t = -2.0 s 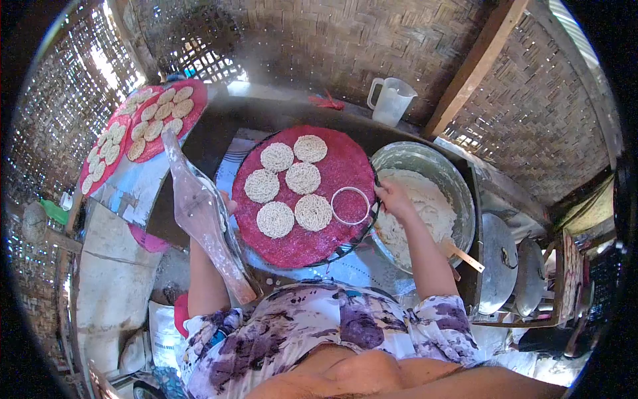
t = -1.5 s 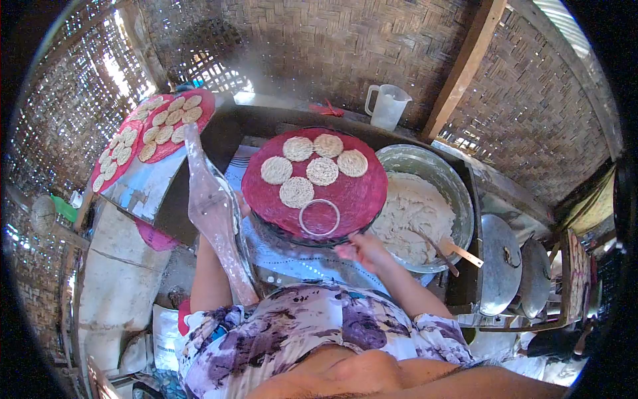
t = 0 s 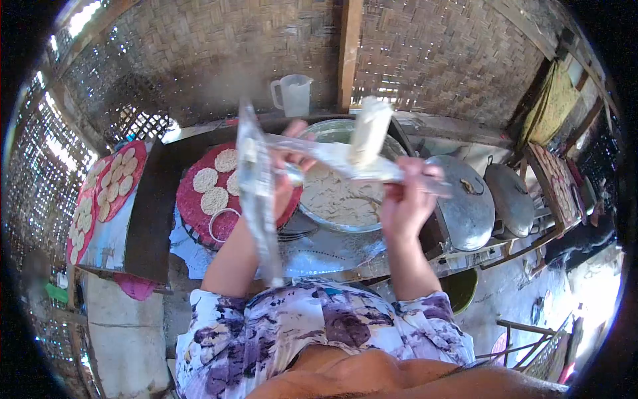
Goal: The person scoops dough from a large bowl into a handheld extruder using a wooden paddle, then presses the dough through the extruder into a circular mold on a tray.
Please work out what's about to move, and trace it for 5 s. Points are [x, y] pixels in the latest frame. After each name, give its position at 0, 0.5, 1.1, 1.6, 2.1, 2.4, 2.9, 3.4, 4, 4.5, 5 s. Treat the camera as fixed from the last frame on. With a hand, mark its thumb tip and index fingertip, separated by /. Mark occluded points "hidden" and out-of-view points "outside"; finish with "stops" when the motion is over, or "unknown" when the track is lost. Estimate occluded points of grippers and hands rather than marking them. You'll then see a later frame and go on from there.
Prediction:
extruder barrel with wooden handles: [257, 190] [210, 207] [196, 198] [206, 194] [244, 184] [311, 178] [312, 172] [298, 173] [313, 174] [308, 172] [309, 178]
extruder plunger with wooden handles: [361, 160] [286, 194] [264, 190] [271, 188] [283, 203] [298, 219] [305, 224] [310, 216] [301, 223] [300, 219] [305, 227]
long dark wooden paddle: [365, 199] [369, 198] [365, 175] [354, 168] [351, 147] [370, 161] [383, 147] [371, 142] [374, 146] [373, 146] [375, 158]
left hand: [288, 177]/[288, 160] [243, 213]/[233, 189] [223, 211]/[217, 185] [236, 201]/[229, 182] [258, 187]/[259, 175] [322, 184]/[319, 158] [327, 170]/[324, 157] [306, 163]/[312, 155] [322, 174]/[320, 164] [321, 171]/[318, 156] [326, 170]/[330, 159]
right hand: [412, 169]/[427, 166] [383, 201]/[385, 201] [366, 184]/[368, 185] [354, 179]/[356, 179] [368, 167]/[365, 166] [402, 165]/[389, 162] [356, 163]/[343, 152] [387, 144]/[388, 131] [354, 161]/[352, 153] [393, 149]/[400, 141] [361, 163]/[355, 160]

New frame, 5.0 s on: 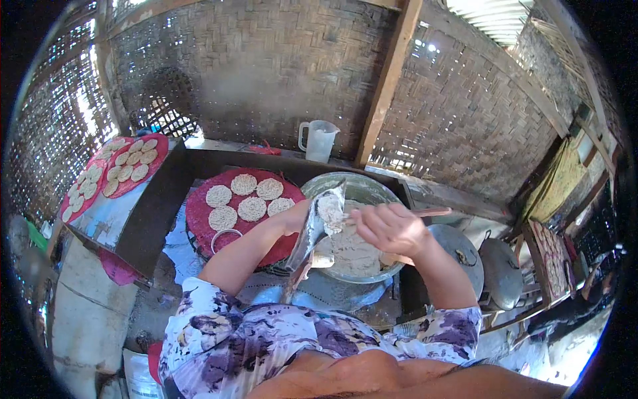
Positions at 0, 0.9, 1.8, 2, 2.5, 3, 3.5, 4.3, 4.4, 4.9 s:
extruder barrel with wooden handles: [319, 221] [329, 208] [333, 207] [317, 198] [277, 174] [267, 165] [271, 163] [251, 184] [209, 184] [208, 227]
extruder plunger with wooden handles: [305, 264] [329, 238] [325, 250] [316, 245] [309, 230] [296, 217] [324, 193] [290, 188] [290, 205] [275, 228]
long dark wooden paddle: [384, 216] [354, 203] [372, 199] [364, 223] [386, 207] [338, 233] [353, 233] [369, 252] [343, 265] [343, 265]
left hand: [336, 218]/[341, 209] [335, 196]/[341, 187] [341, 200]/[349, 193] [328, 197]/[336, 186] [296, 189]/[301, 182] [267, 172]/[278, 175] [299, 167]/[294, 156] [267, 179]/[267, 161] [248, 188]/[244, 171] [224, 255]/[227, 216]
right hand: [371, 219]/[366, 216] [366, 215]/[373, 211] [381, 214]/[387, 213] [375, 232]/[379, 229] [390, 226]/[391, 220] [345, 241]/[347, 237] [362, 245]/[364, 248] [368, 240]/[372, 237] [359, 235]/[338, 230] [298, 216]/[253, 218]

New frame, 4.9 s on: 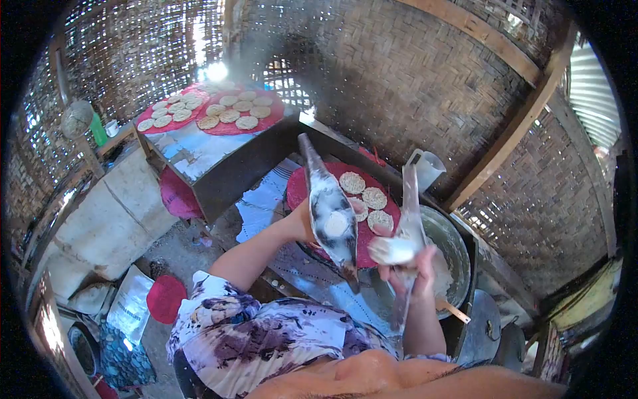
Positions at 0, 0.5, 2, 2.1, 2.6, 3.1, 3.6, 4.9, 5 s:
extruder barrel with wooden handles: [333, 215] [328, 210] [320, 213] [319, 210] [331, 211] [325, 213] [343, 197] [336, 196] [333, 203]
extruder plunger with wooden handles: [409, 247] [362, 204] [342, 200] [339, 196] [348, 201] [337, 205] [360, 186] [352, 192] [348, 197]
left hand: [338, 248]/[357, 213] [337, 235]/[338, 216] [285, 149]/[304, 157] [282, 143]/[301, 152] [298, 149]/[311, 163] [286, 148]/[301, 165] [321, 188]/[337, 173] [299, 126]/[337, 126] [294, 136]/[326, 135]
right hand: [437, 247]/[387, 229] [348, 246]/[369, 198] [369, 214]/[354, 240] [364, 210]/[350, 236] [371, 219]/[369, 239] [359, 229]/[360, 244] [377, 214]/[366, 223] [376, 217]/[363, 235] [370, 218]/[363, 237]

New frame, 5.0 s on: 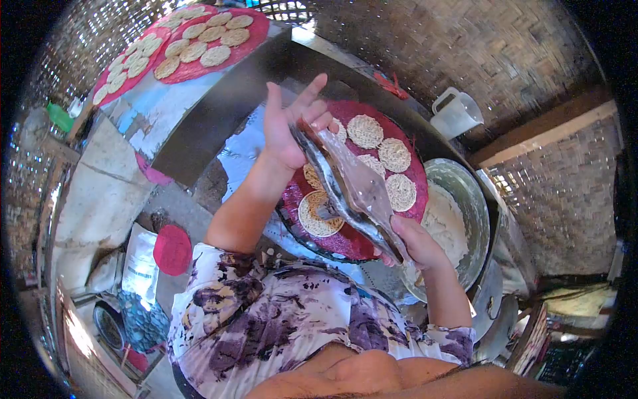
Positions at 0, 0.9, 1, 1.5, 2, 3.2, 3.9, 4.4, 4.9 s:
white ring mold: [322, 213] [322, 213] [322, 213] [324, 213] [373, 210] [364, 213] stops
extruder barrel with wooden handles: [339, 198] [357, 202] [367, 179] [260, 195] [262, 198] [400, 221] [370, 205] [391, 206] [419, 214]
extruder plunger with wooden handles: [363, 189] [382, 194] [393, 173] [226, 173] [228, 174] [424, 217] [391, 201] [410, 207] [434, 214]
left hand: [271, 82]/[327, 77] [275, 115]/[337, 111] [336, 185]/[356, 141] [237, 154]/[258, 140] [278, 176]/[267, 174] [374, 87]/[419, 101] [341, 87]/[375, 108] [377, 97]/[417, 120] [395, 200]/[381, 203]
right hand: [393, 217]/[379, 238] [418, 238]/[399, 238] [417, 229]/[395, 225] [350, 210]/[357, 212] [397, 211]/[400, 212] [442, 238]/[417, 253] [403, 231]/[393, 239] [418, 240]/[408, 245] [434, 256]/[423, 259]

